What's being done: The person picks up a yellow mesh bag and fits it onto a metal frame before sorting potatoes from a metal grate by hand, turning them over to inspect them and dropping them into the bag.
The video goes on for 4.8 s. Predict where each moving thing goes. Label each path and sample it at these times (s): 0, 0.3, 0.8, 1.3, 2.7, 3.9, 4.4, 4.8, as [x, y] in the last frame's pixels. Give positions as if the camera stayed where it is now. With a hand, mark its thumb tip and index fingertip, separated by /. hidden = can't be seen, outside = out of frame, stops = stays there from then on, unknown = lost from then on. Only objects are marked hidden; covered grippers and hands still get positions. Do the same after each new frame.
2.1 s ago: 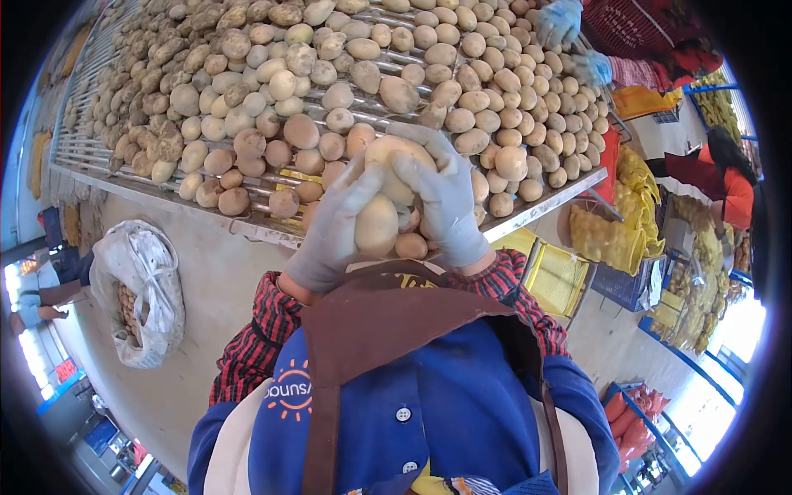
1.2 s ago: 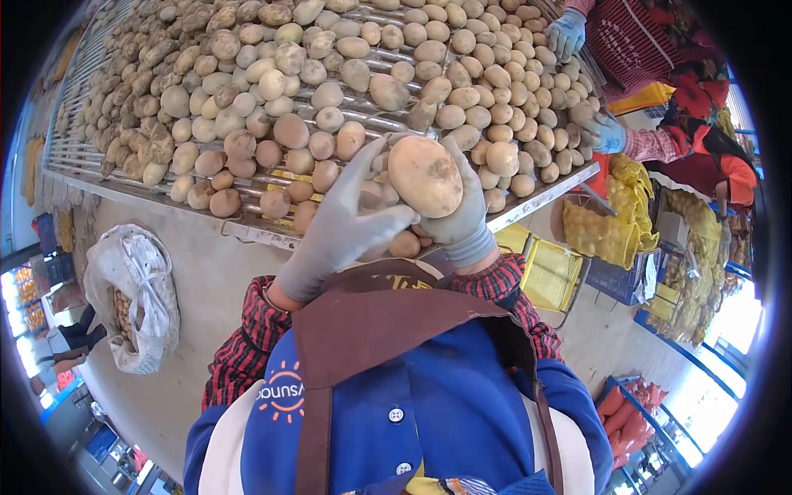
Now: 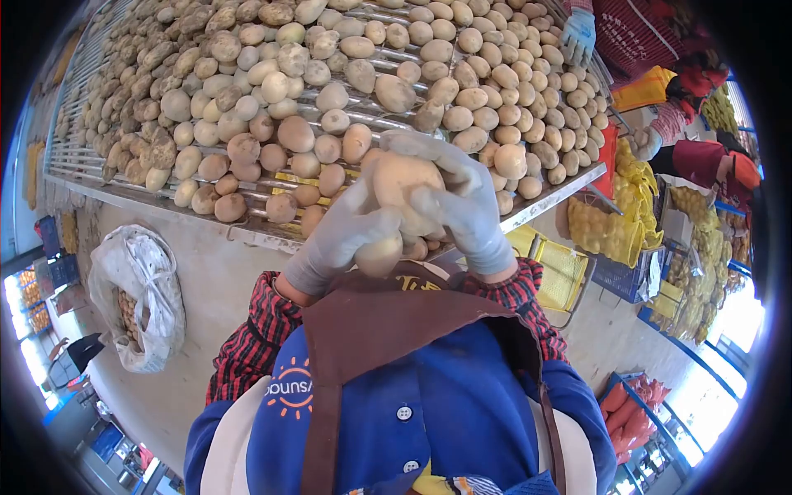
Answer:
large oval tan potato: [408, 192] [408, 190] [493, 190] [558, 256] [693, 341] hidden hidden hidden
smooth egg-shaped potato: [379, 252] [377, 251] [356, 230] [452, 265] [475, 258] [563, 183] hidden hidden
left hand: [401, 216]/[408, 164] [397, 199]/[407, 167] [331, 184]/[373, 184] [435, 222]/[461, 232] [489, 224]/[489, 228] [557, 123]/[576, 146] [446, 244]/[452, 236] [346, 246]/[364, 238]
right hand: [420, 176]/[396, 139] [447, 133]/[422, 132] [530, 180]/[479, 165] [581, 243]/[556, 232] [688, 348]/[691, 350] [633, 204]/[630, 186] [567, 246]/[569, 236] [448, 207]/[449, 176]

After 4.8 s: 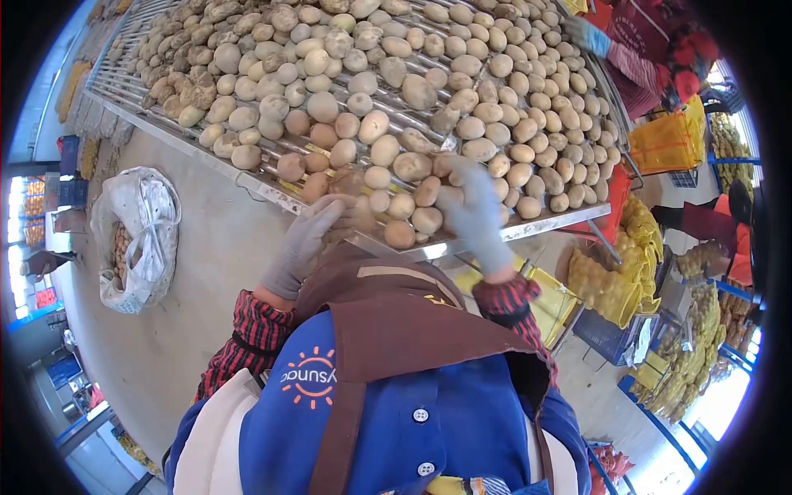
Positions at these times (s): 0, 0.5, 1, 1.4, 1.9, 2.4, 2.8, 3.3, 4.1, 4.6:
oblong potato with dark spots: hidden hidden [255, 147] [244, 146] [250, 156] [232, 173] [217, 141] [216, 143] [228, 138] [214, 131]
large pale pinkish potato: hidden hidden [307, 101] [284, 96] [301, 117] [248, 139] [224, 109] [222, 111] [234, 104] [217, 102]
yellowish scuffed potato: hidden hidden hidden hidden hidden hidden hidden hidden [303, 69] [240, 108]
left hand: [336, 200]/[355, 201] [261, 153]/[282, 153] [254, 120]/[274, 123] [246, 112]/[282, 99] [251, 128]/[288, 113] [226, 137]/[262, 147] [199, 112]/[239, 109] [196, 116]/[234, 110] [209, 106]/[249, 101] [207, 107]/[236, 90]
right hand: [439, 191]/[446, 163] [359, 135]/[378, 116] [301, 115]/[311, 87] [274, 113]/[300, 77] [315, 95]/[298, 109] [299, 83]/[297, 67] [303, 46]/[306, 29] [365, 67]/[377, 53] [318, 40]/[296, 60] [253, 104]/[264, 103]

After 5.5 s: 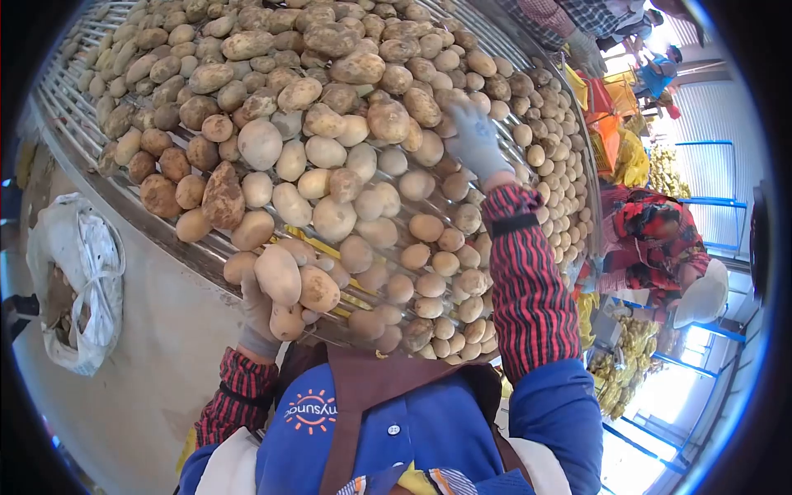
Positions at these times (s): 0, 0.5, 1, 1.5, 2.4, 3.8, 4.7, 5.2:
oblong potato with dark spots: [287, 319] [286, 317] [290, 321] [446, 402] [519, 398] hidden hidden hidden
large pale pinkish potato: [278, 273] [275, 271] [277, 273] [465, 364] [534, 391] hidden hidden hidden
yellowish scuffed potato: [317, 288] [315, 284] [317, 287] [475, 380] [523, 402] hidden hidden hidden
dark mud-covered potato: hidden hidden [448, 232] [524, 360] [535, 412] hidden hidden hidden
oblong potato with mud patches: hidden [410, 114] [497, 243] [546, 373] [537, 425] [547, 402] stops
left hand: [234, 266]/[298, 261] [233, 276]/[296, 255] [250, 279]/[293, 257] [444, 359]/[483, 350] [539, 386]/[532, 393] [550, 405]/[556, 394] [558, 407]/[569, 390] [558, 400]/[561, 385]
right hand: [452, 127]/[452, 97] [398, 139]/[404, 108] [491, 271]/[478, 219] [544, 389]/[544, 354] [538, 430]/[538, 411] [554, 403]/[549, 388] [563, 395]/[552, 382] [561, 390]/[549, 383]

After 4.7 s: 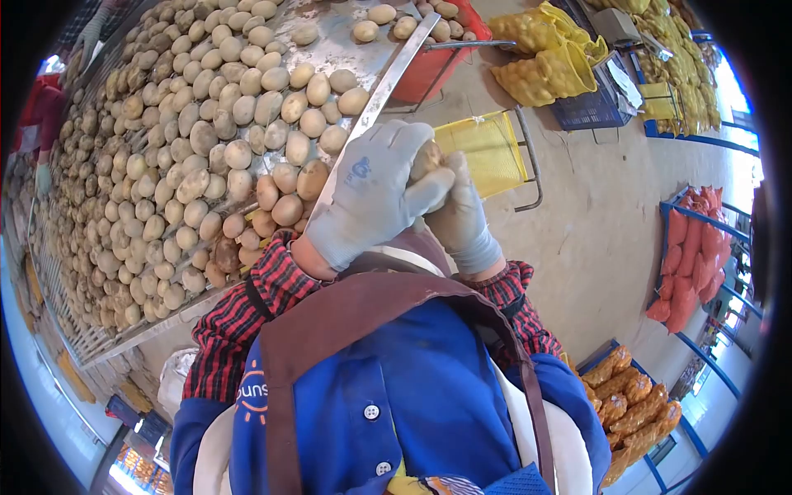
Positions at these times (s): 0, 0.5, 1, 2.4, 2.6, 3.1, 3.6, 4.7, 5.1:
oblong potato with mud patches: [427, 163] [408, 176] [382, 177] hidden hidden hidden hidden hidden hidden
oval blemished potato: hidden hidden hidden hidden hidden [133, 305] [129, 318] [168, 370] [167, 365]
left hand: [446, 178]/[427, 128] [408, 170]/[409, 134] [359, 149]/[371, 147] [164, 303]/[156, 296] [166, 305]/[158, 302] [153, 348]/[152, 333] [137, 336]/[137, 307] [154, 360]/[145, 341] [151, 363]/[145, 340]
right hand: [467, 140]/[407, 144] [448, 135]/[382, 154] [409, 160]/[404, 145] [189, 281]/[177, 277] [182, 244]/[171, 220] [137, 305]/[129, 296] [117, 312]/[122, 302] [155, 316]/[145, 307] [140, 302]/[126, 303]

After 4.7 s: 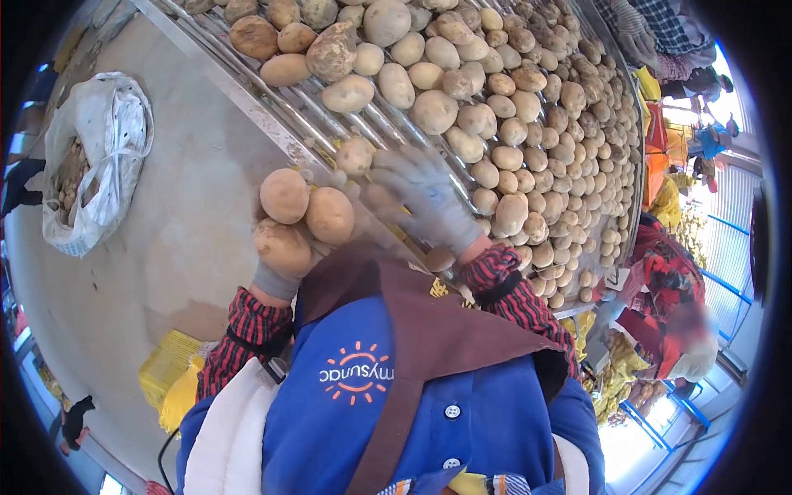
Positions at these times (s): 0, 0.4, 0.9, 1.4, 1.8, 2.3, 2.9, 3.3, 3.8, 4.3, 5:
round tan potato: [285, 196] [254, 161] [328, 148] [521, 282] [577, 344] [547, 373] hidden hidden hidden hidden hidden
oval blemished potato: [282, 247] [259, 214] [320, 213] [484, 321] [555, 357] [533, 374] [534, 371] hidden hidden hidden hidden
round beige potato: [329, 214] [301, 173] [377, 182] [520, 310] [561, 363] [529, 384] [531, 396] [543, 396] [551, 397] [539, 378] hidden
oval tan potato: hidden hidden [460, 168] [550, 310] [544, 369] [518, 379] hidden hidden hidden hidden hidden
left hand: [260, 188]/[313, 171] [227, 164]/[275, 138] [377, 178]/[352, 128] [508, 279]/[534, 276] [576, 351]/[576, 342] [551, 365]/[547, 375] [548, 365]/[535, 373] [544, 402]/[545, 395] [560, 389]/[551, 392] [539, 378]/[533, 376] [446, 237]/[447, 227]
right hand: [386, 199]/[392, 171] [347, 114]/[342, 82] [488, 179]/[453, 139] [562, 309]/[560, 281] [558, 374]/[554, 360] [527, 385]/[525, 375] [527, 397]/[536, 391] [535, 399]/[548, 394] [543, 400]/[564, 395] [542, 380]/[544, 371] [465, 274]/[484, 246]

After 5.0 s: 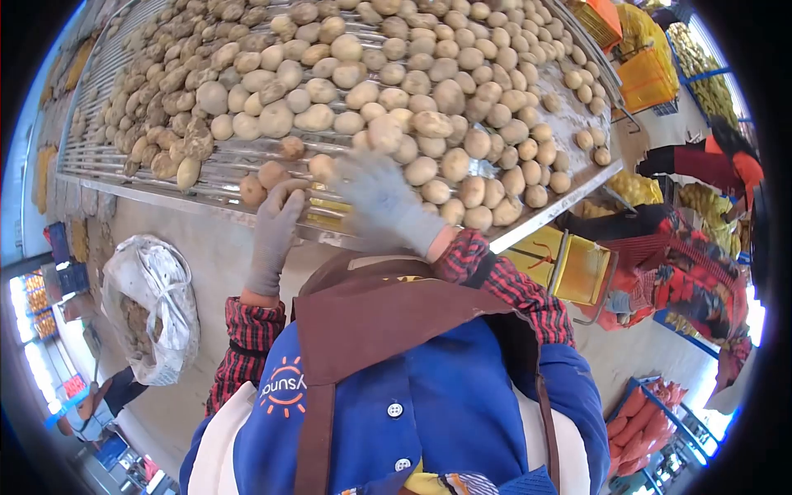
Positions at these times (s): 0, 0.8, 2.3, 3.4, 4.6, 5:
plump golden potato: hidden hidden [263, 151] [219, 152] [204, 211] [211, 236]
left hand: [298, 193]/[307, 186] [283, 129]/[267, 102] [251, 119]/[284, 102] [207, 138]/[219, 134] [182, 214]/[199, 188] [189, 231]/[201, 213]
right hand: [355, 212]/[338, 176] [389, 135]/[395, 107] [326, 57]/[290, 68] [328, 10]/[324, 23] [271, 186]/[253, 166] [235, 145]/[231, 127]

